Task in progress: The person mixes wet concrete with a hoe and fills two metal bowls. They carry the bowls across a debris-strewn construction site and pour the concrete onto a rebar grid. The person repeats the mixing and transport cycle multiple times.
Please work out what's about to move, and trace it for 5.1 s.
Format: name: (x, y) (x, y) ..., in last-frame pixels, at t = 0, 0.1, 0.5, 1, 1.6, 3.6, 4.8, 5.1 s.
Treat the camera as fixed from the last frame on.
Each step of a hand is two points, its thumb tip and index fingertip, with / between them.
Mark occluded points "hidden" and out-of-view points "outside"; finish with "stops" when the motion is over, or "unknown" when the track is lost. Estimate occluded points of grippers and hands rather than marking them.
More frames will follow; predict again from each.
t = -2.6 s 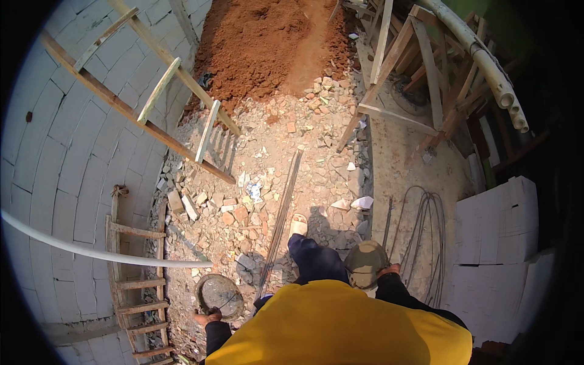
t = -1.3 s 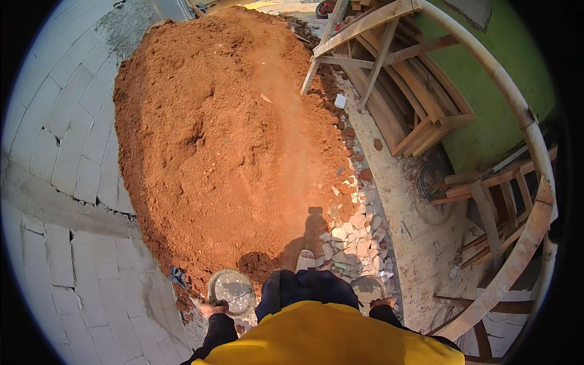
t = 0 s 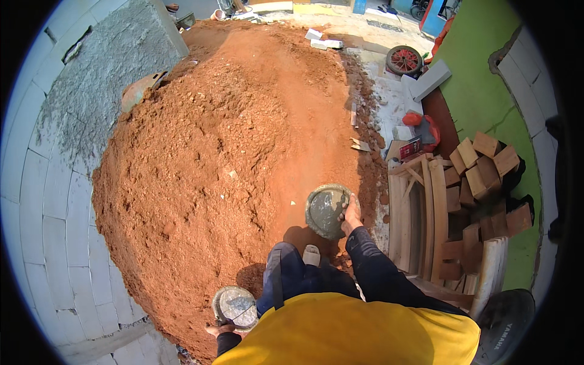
cement-coated bucket with wire handle: (235, 308) (238, 294) (231, 207) (218, 83) (215, 37) (188, 17) (152, 47) (145, 61)
cement-coated greenish bucket with wire handle: (330, 212) (339, 197) (373, 159) (359, 90) (315, 18) (201, 2) (144, 41) (140, 46)
left hand: (206, 325)/(215, 322) (206, 311)/(216, 308) (198, 222)/(212, 222) (186, 89)/(199, 90) (191, 43)/(199, 39) (188, 17)/(189, 15) (156, 43)/(155, 42) (147, 59)/(147, 58)
right hand: (354, 193)/(344, 203) (364, 177)/(354, 188) (400, 142)/(391, 155) (382, 77)/(376, 89) (337, 7)/(329, 13) outside (141, 33)/(144, 36) (136, 41)/(138, 44)

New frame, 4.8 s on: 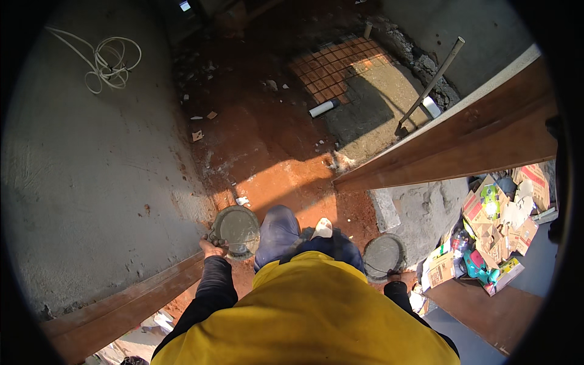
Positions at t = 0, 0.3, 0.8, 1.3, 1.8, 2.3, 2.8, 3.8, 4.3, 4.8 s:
cement-coated bucket with wire handle: (236, 232) (219, 194) (188, 135) (175, 95) (181, 73) (199, 43) (230, 27) (304, 21) (338, 14) (365, 31)
cement-coated greenish bucket with wire handle: (384, 256) (372, 241) (315, 178) (287, 107) (273, 76) (270, 67) (295, 50) (330, 59) (352, 60) (353, 64)
left hand: (205, 236)/(211, 239) (194, 194)/(200, 196) (165, 135)/(172, 134) (157, 96)/(163, 99) (169, 71)/(172, 77) (189, 39)/(190, 45) (221, 20)/(220, 25) (298, 12)/(298, 15) (336, 8)/(334, 10) (361, 26)/(359, 26)
right hand: (412, 272)/(400, 267) (398, 245)/(384, 241) (348, 185)/(333, 181) (310, 106)/(299, 105) (288, 70)/(285, 74) (279, 66)/(277, 68) (299, 51)/(298, 50) (336, 62)/(334, 61) (354, 63)/(352, 60) (355, 63)/(351, 65)

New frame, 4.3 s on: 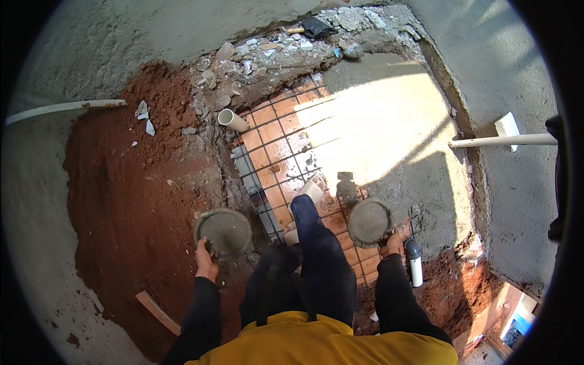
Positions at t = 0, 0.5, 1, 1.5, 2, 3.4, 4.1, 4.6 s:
cement-coated bucket with wire handle: (224, 235) (288, 162) (355, 148) (330, 86) (315, 90) (297, 107) (405, 237) (372, 256)
cement-coated greenish bucket with wire handle: (370, 223) (350, 202) (349, 202) (347, 202) (347, 202) (347, 202) (347, 202) (353, 200)
left hand: (204, 240)/(211, 242) (278, 176)/(279, 181) (328, 91)/(332, 97) (309, 64)/(313, 71) (282, 85)/(289, 92) (311, 129)/(307, 134) (342, 199)/(339, 187) (370, 210)/(367, 214)
right hand: (397, 230)/(388, 234) (365, 207)/(360, 213) (378, 165)/(364, 161) (359, 96)/(352, 98) (340, 84)/(342, 87) (329, 137)/(319, 142) (408, 245)/(400, 243) (385, 272)/(379, 276)

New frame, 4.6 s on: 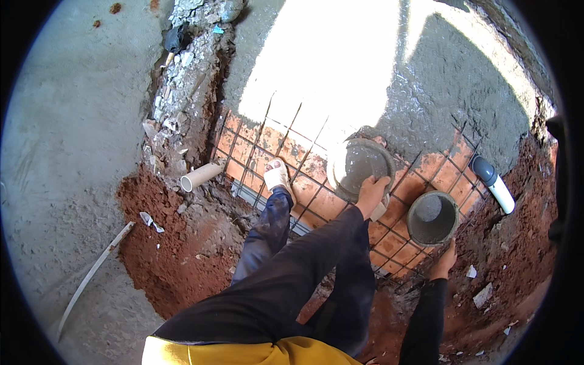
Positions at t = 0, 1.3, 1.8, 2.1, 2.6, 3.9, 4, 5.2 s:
cement-coated greenish bucket with wire handle: (361, 170) (223, 103) (216, 138) (240, 140) (249, 83) (239, 145) (241, 144) (321, 152)
left hand: (384, 178)/(385, 183) (183, 113)/(191, 110) (199, 157)/(211, 150) (216, 157)/(228, 155) (223, 102)/(236, 101) (224, 167)/(235, 163) (225, 168)/(236, 164) (283, 147)/(289, 146)
right hand: (454, 238)/(451, 239) (220, 81)/(227, 87) (189, 131)/(192, 113) (230, 125)/(241, 115) (247, 71)/(260, 76) (219, 136)/(230, 124) (221, 136)/(232, 125) (352, 175)/(356, 174)

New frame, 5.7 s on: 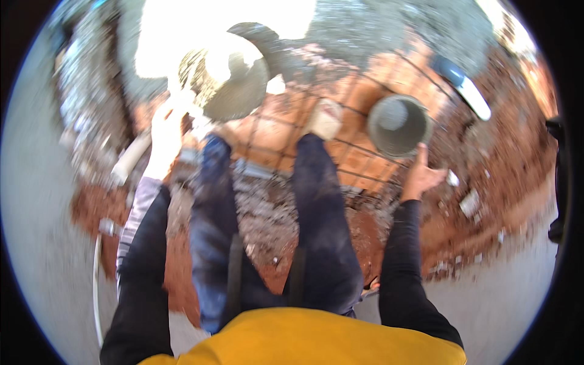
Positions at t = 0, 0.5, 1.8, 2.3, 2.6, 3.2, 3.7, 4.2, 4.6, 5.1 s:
cement-coated bucket with wire handle: (399, 125) (415, 151) (417, 286) (398, 304) (391, 308) (405, 305) (482, 306) hidden hidden hidden
cement-coated greenish bucket with wire handle: (222, 78) (112, 200) (139, 235) (225, 228) (407, 181) (537, 225) (517, 287) (508, 302) hidden hidden
left hand: (183, 105)/(190, 99) (90, 231)/(92, 223) (111, 262)/(120, 263) (121, 247)/(139, 267) (440, 142)/(441, 173) unknown
right hand: (418, 145)/(438, 159) (452, 176)/(443, 177) (435, 310)/(426, 310) (399, 320)/(391, 315) (385, 333)/(386, 329) (405, 320)/(406, 317) (481, 314)/(480, 312) unknown

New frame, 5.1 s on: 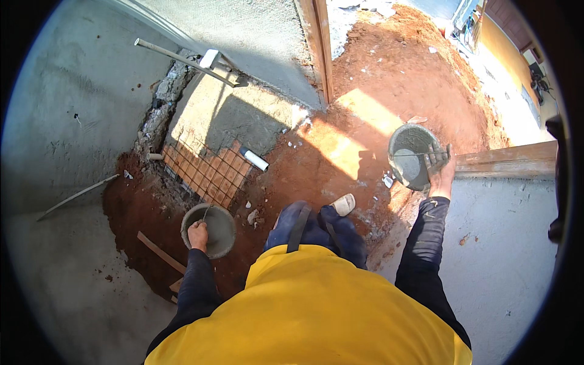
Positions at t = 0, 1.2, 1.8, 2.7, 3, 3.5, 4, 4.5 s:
cement-coated bucket with wire handle: (413, 157) (500, 150) (524, 197) (490, 243) (486, 260) (482, 306) (457, 339) (454, 345)
cement-coated greenish bucket with wire handle: (208, 230) (387, 35) (490, 47) (541, 154) (541, 185) (544, 268) (533, 287) (518, 304)
left hand: (204, 224)/(205, 222) (380, 21)/(378, 24) (491, 47)/(491, 46) (549, 152)/(548, 152) (547, 184)/(546, 180) unknown
right hand: (450, 146)/(439, 144) (508, 153)/(501, 159) (525, 215)/(523, 209) (482, 257)/(485, 250) (480, 282)/(477, 271) (476, 327)/(476, 314) (449, 354)/(450, 343) outside/(441, 355)

